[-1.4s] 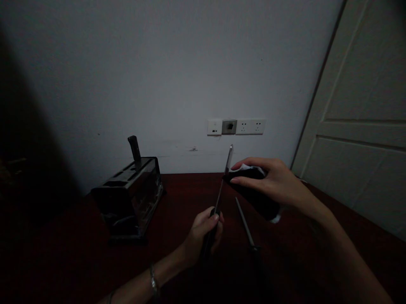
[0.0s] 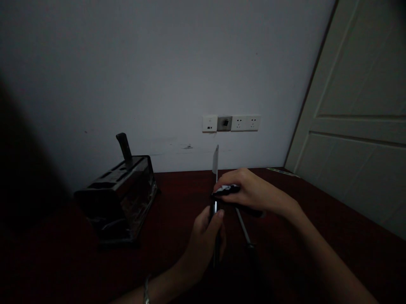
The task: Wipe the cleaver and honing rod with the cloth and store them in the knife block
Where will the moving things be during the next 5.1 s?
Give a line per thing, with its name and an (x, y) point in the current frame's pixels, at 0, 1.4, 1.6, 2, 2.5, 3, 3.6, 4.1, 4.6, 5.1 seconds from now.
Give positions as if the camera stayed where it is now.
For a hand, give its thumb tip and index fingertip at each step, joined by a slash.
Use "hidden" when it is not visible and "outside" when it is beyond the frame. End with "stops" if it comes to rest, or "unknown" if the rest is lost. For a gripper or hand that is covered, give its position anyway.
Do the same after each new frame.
steel cleaver with black handle: (216, 181) (207, 180) (208, 182) (206, 182) (207, 181) (209, 181) (210, 180) (209, 182) (206, 183) (206, 174)
black and white cloth: (233, 195) (234, 185) (230, 192) (220, 200) (221, 199) (220, 200) (227, 200) (229, 188) (257, 185) (259, 185)
left hand: (222, 210)/(222, 224) (223, 210)/(215, 213) (225, 212)/(216, 215) (225, 213)/(217, 215) (226, 214)/(218, 216) (229, 216)/(219, 217) (228, 217)/(220, 219) (227, 214)/(223, 225) (219, 207)/(219, 213) (214, 205)/(209, 209)
right hand: (219, 200)/(213, 199) (230, 190)/(222, 188) (228, 197)/(220, 196) (220, 203)/(214, 205) (221, 202)/(217, 202) (222, 204)/(218, 203) (228, 206)/(223, 204) (220, 191)/(217, 191) (241, 178)/(238, 176) (242, 175)/(239, 173)

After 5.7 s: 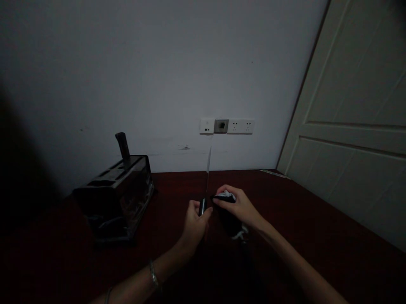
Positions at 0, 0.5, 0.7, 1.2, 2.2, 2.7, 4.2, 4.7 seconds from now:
black and white cloth: (229, 216) (219, 221) (221, 223) (221, 229) (248, 177) (207, 192) (211, 195) (221, 182)
right hand: (215, 200)/(217, 198) (207, 204)/(210, 204) (210, 204)/(213, 205) (212, 205)/(217, 206) (241, 160)/(242, 159) (210, 197)/(200, 196) (214, 202)/(207, 203) (220, 189)/(212, 188)

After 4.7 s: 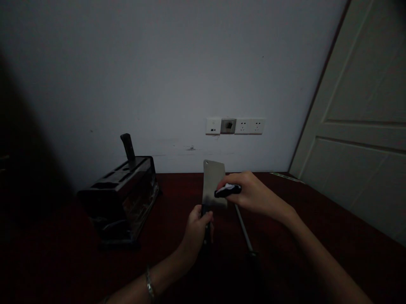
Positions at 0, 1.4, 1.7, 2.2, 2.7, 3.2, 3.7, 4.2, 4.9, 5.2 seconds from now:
steel cleaver with black handle: (213, 189) (210, 187) (209, 189) (204, 189) (202, 188) (201, 189) (200, 190) (201, 189) (159, 122) (147, 111)
black and white cloth: (228, 191) (215, 200) (220, 196) (240, 230) (223, 259) (224, 265) (220, 251) stops
left hand: (213, 211)/(210, 214) (214, 214)/(206, 210) (213, 213)/(204, 209) (211, 210)/(201, 207) (210, 209)/(200, 206) (210, 206)/(199, 205) (208, 208)/(199, 206) (207, 207)/(199, 207) (147, 108)/(149, 113) (133, 88)/(133, 94)
right hand: (227, 196)/(218, 194) (214, 205)/(210, 204) (219, 201)/(213, 199) (221, 212)/(221, 210) (209, 235)/(208, 233) (216, 252)/(210, 238) (234, 196)/(238, 198) (244, 194)/(248, 195) stops

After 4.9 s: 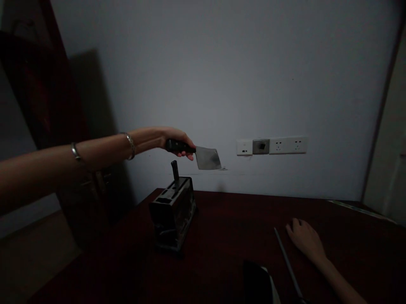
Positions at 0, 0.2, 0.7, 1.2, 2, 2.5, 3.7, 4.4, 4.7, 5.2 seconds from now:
steel cleaver with black handle: (202, 157) (193, 149) (179, 150) (176, 155) (176, 157) (176, 159) (178, 164) (180, 169) stops
left hand: (194, 150)/(195, 151) (186, 136)/(185, 139) (176, 125)/(175, 127) (178, 133)/(171, 132) (179, 141)/(169, 136) (180, 144)/(168, 139) (183, 146)/(182, 142) (184, 159)/(182, 155) (186, 166)/(185, 163) (188, 172)/(187, 168)

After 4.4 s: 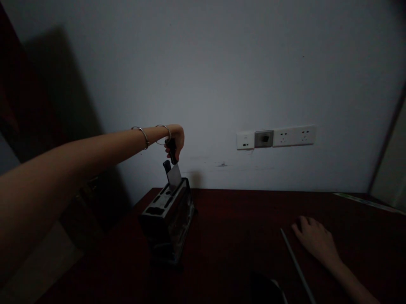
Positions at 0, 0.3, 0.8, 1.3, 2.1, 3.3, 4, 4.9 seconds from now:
left hand: (177, 160)/(174, 155) (180, 168)/(178, 164) (183, 174)/(181, 169) (182, 179)/(181, 175) (184, 179)/(184, 176) (231, 169)/(232, 162) (242, 218)/(238, 213) (244, 225)/(238, 217)
right hand: (296, 224)/(299, 223) (296, 224)/(299, 223) (296, 224)/(300, 222) (296, 224)/(300, 222) (296, 224)/(300, 223) (296, 224)/(300, 221) (297, 224)/(301, 222) (317, 251)/(317, 260)

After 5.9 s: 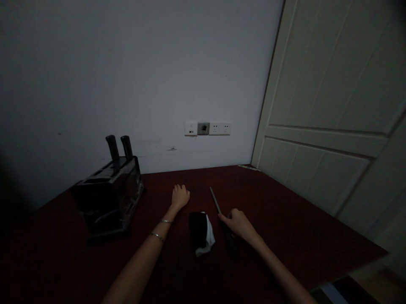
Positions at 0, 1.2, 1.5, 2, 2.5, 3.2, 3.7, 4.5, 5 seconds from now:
black and white cloth: (202, 233) (202, 233) (202, 233) (202, 233) (204, 238) (203, 234) (193, 187) (199, 167) (192, 170)
honing rod with black handle: (222, 218) (214, 188) (209, 185) (209, 190) (211, 189) (212, 190) (212, 189) (209, 190) (207, 191)
left hand: (187, 191)/(183, 188) (187, 191)/(184, 189) (187, 192)/(184, 189) (186, 190)/(185, 188) (206, 259)/(211, 218) (206, 253)/(211, 224) (192, 187)/(194, 189) (205, 170)/(206, 167) (201, 166)/(197, 171)
right hand: (221, 215)/(228, 222) (214, 184)/(213, 196) (209, 183)/(208, 193) (210, 187)/(209, 197) (212, 186)/(211, 196) (212, 186)/(211, 197) (213, 185)/(212, 195) (211, 187)/(211, 197) (208, 189)/(209, 200)

